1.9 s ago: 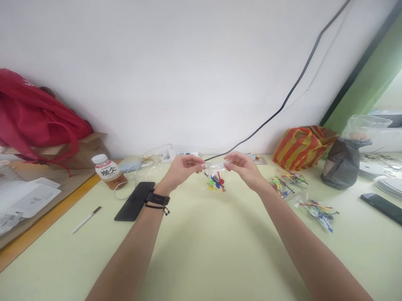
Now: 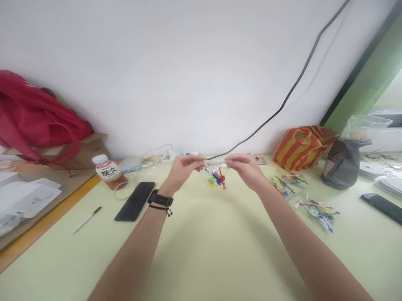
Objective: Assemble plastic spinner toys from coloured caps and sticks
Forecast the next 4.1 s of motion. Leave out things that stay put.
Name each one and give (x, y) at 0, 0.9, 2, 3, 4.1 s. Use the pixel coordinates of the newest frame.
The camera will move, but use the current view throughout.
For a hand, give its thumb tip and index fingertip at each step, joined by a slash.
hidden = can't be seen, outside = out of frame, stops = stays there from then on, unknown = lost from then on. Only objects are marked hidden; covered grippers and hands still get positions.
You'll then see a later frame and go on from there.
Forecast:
clear bag of coloured spinners: (216, 177) (215, 178) (216, 173) (215, 191) (214, 198)
left hand: (204, 162)/(206, 161) (204, 165)/(206, 164) (207, 167)/(206, 161) (213, 175)/(209, 180) (207, 181)/(196, 187)
right hand: (227, 163)/(226, 160) (229, 164)/(226, 162) (226, 163)/(225, 161) (220, 174)/(232, 178) (221, 184)/(222, 188)

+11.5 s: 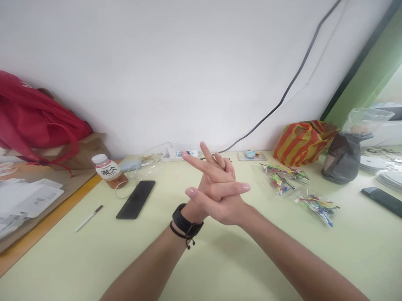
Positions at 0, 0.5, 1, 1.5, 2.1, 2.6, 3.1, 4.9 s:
clear plastic spinner bag: (283, 184) (283, 184) (283, 184) (283, 184) (280, 183) (264, 189) (208, 202) (269, 156)
left hand: (267, 166)/(222, 134) (217, 151)/(228, 152) (201, 169)/(206, 170) (205, 169)/(207, 169) (203, 167)/(207, 173) (206, 185)/(206, 185) (210, 190)/(209, 187) (203, 191)/(200, 197)
right hand: (186, 191)/(180, 157) (232, 152)/(225, 139) (238, 171)/(237, 169) (254, 157)/(248, 158) (273, 171)/(282, 175) (256, 187)/(263, 184) (212, 190)/(215, 193) (255, 151)/(255, 150)

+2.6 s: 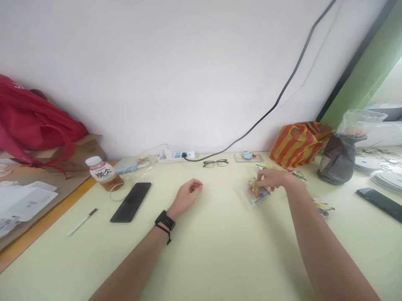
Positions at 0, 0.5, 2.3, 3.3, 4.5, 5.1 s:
clear plastic spinner bag: (259, 191) (203, 205) (264, 158) stops
green spinner cap: hidden hidden hidden (182, 188) (191, 195) hidden
yellow spinner cap: hidden hidden (189, 228) (189, 228) (189, 228) (191, 207)
yellow arrow stick: hidden hidden (187, 230) (187, 230) (187, 230) (188, 208)
left hand: (202, 187)/(202, 187) (206, 192)/(205, 189) (199, 194)/(195, 199) (186, 178)/(188, 184) (194, 197)/(191, 196) (191, 187)/(192, 186)
right hand: (252, 189)/(259, 186) (208, 192)/(211, 195) (251, 152)/(251, 151) (206, 197)/(206, 196) (209, 194)/(206, 192) (189, 212)/(188, 212)

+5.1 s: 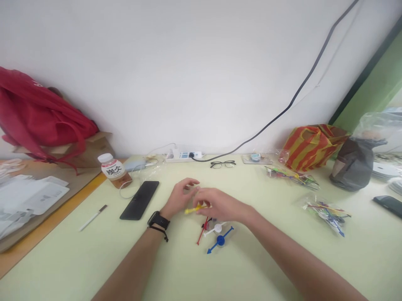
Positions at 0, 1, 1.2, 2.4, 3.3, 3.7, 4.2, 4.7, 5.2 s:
yellow spinner cap: (200, 207) (208, 195) (205, 193) hidden (204, 193) stops
yellow arrow stick: (197, 208) (215, 192) (213, 191) hidden hidden (212, 191) stops
red spinner cap: (206, 226) (206, 226) (206, 226) (207, 189) (197, 198) stops
red arrow stick: (203, 230) (203, 230) (203, 230) (214, 189) (213, 185) (221, 190) stops
black spinner cap: (215, 218) (215, 218) (215, 218) (215, 218) (215, 218) (215, 218) (214, 215) (203, 193) (207, 201)
black arrow stick: (216, 218) (216, 218) (216, 218) (216, 218) (216, 218) (216, 218) (212, 218) (205, 187) (210, 186)
left hand: (199, 187)/(201, 185) (210, 197)/(210, 195) (207, 194)/(207, 192) (213, 193)/(209, 183) (207, 202)/(204, 204) (197, 204)/(197, 204) (196, 194)/(197, 186) (204, 200)/(206, 190) (208, 207)/(209, 206)
right hand: (199, 212)/(198, 212) (220, 192)/(222, 189) (219, 197)/(216, 194) (207, 177)/(215, 186) (214, 189)/(211, 187) (223, 192)/(220, 193) (215, 222)/(216, 219) (203, 190)/(204, 188) (211, 195)/(208, 188)

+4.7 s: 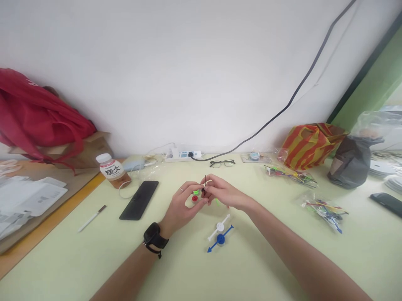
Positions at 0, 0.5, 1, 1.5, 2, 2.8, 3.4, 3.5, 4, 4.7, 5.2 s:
black spinner cap: (203, 192) (207, 201) (204, 204) (201, 200) (202, 197) (202, 197) (202, 197) (202, 197) (202, 197) (202, 197) hidden
black arrow stick: (205, 186) (210, 186) (227, 197) (225, 188) (225, 188) (225, 188) (225, 188) (225, 188) (225, 188) (225, 188) hidden
white spinner cap: (220, 227) (220, 227) (220, 227) (220, 227) (215, 203) (208, 188) (200, 193) (202, 194) (200, 210) (190, 200) hidden
white arrow stick: (219, 227) (219, 227) (219, 227) (216, 227) (211, 204) (207, 185) (202, 195) (203, 193) (216, 186) hidden hidden
blue arrow spinner: (220, 239) (220, 239) (220, 239) (220, 239) (220, 239) (220, 239) (220, 239) (220, 239) (220, 239) (213, 217) (207, 193)
left hand: (204, 199)/(206, 190) (207, 206)/(209, 205) (205, 207)/(208, 203) (205, 203)/(211, 196) (197, 199)/(198, 184) (199, 199)/(200, 189) (202, 197)/(204, 188) (202, 198)/(206, 197) (201, 212)/(197, 215) (194, 201)/(192, 202) (203, 198)/(205, 192)
right hand: (203, 189)/(204, 188) (211, 194)/(208, 187) (226, 194)/(224, 192) (222, 233)/(222, 229) (218, 207)/(219, 207) (207, 187)/(210, 189) (202, 194)/(204, 191) (201, 196)/(204, 193) (216, 189)/(214, 185) (218, 222)/(215, 221) (208, 195)/(207, 192)

